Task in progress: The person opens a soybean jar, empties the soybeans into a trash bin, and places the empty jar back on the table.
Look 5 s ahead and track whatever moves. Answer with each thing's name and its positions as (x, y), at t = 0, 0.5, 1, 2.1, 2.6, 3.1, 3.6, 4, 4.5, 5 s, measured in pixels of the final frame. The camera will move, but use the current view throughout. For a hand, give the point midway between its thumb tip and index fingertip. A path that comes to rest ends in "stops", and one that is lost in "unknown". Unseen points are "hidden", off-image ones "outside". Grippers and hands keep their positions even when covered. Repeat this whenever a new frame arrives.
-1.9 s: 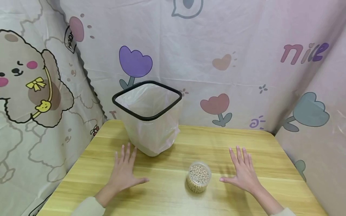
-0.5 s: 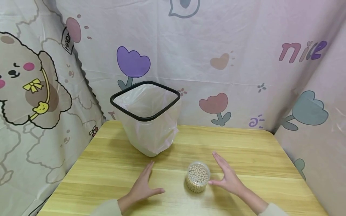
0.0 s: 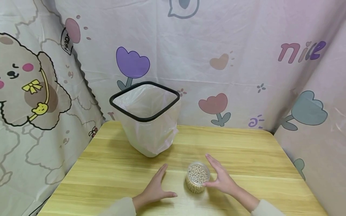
clear plastic jar: (197, 179) (197, 179) (197, 179) (196, 173) (194, 171) (192, 170) (191, 169) stops
clear round jar lid: (198, 172) (198, 172) (198, 172) (198, 169) (196, 167) (195, 167) (194, 165) (194, 165) (192, 166) (191, 165)
soybeans: (197, 176) (197, 176) (197, 176) (197, 172) (195, 170) (193, 169) (192, 168) stops
left hand: (168, 180) (179, 180) (192, 181) (196, 175) (195, 172) (193, 172) (191, 171) (191, 171) (190, 172) (189, 172)
right hand: (201, 171) (198, 173) (194, 174) (193, 171) (191, 168) (190, 169) (191, 167) (192, 167) stops

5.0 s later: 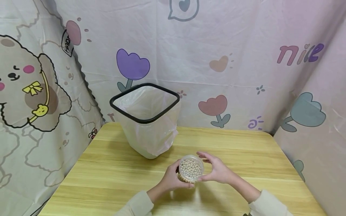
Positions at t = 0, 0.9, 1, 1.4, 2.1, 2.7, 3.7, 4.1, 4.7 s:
clear plastic jar: (190, 171) (191, 171) (191, 171) (191, 170) (191, 172) (191, 173) (192, 174) (188, 174) (182, 169)
clear round jar lid: (191, 167) (193, 167) (193, 167) (194, 167) (194, 168) (194, 169) (195, 169) (198, 164) (208, 159)
soybeans: (190, 170) (191, 170) (191, 170) (191, 169) (192, 171) (192, 172) (192, 173) (188, 172) (182, 167)
left hand: (189, 174) (191, 173) (191, 173) (191, 172) (191, 174) (192, 175) (192, 177) (188, 176) (179, 170)
right hand: (194, 168) (192, 168) (192, 168) (191, 169) (192, 169) (192, 169) (191, 171) (194, 165) (203, 160)

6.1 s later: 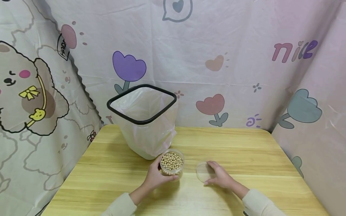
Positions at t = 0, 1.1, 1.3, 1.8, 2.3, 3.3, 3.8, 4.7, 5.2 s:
clear plastic jar: (171, 165) (164, 160) (161, 159) (147, 146) (132, 121) (125, 96) (129, 97) (138, 103) (139, 104)
soybeans: (171, 163) (164, 158) (161, 156) (147, 143) (132, 118) (124, 95) (129, 97) (140, 104) (140, 106)
left hand: (169, 165) (161, 161) (158, 159) (143, 148) (128, 120) (121, 95) (124, 97) (132, 103) (133, 106)
right hand: (203, 174) (202, 147) (200, 141) (192, 128) (179, 118) (159, 105) unknown

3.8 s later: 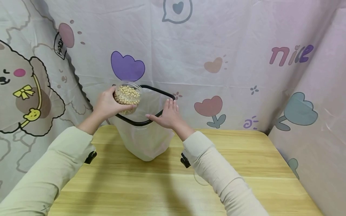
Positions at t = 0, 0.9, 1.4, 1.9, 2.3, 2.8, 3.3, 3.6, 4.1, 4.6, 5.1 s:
clear plastic jar: (127, 98) (137, 103) stops
soybeans: (127, 97) (138, 105) (138, 107) (139, 107) (137, 108) (137, 108) (136, 107) (137, 109) (136, 112) hidden hidden
left hand: (123, 98) (131, 104) (132, 106) (130, 104) (128, 104) (127, 103) (127, 102) (127, 102) (127, 100) (134, 96) (135, 93)

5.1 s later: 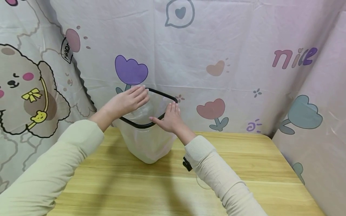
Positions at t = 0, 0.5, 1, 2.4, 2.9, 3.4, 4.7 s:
clear plastic jar: (139, 106) (137, 108) (136, 104) (134, 97) (145, 107) (162, 126) (178, 168)
left hand: (138, 95) (135, 97) (132, 94) (130, 98) (141, 109) (159, 130) (175, 171)

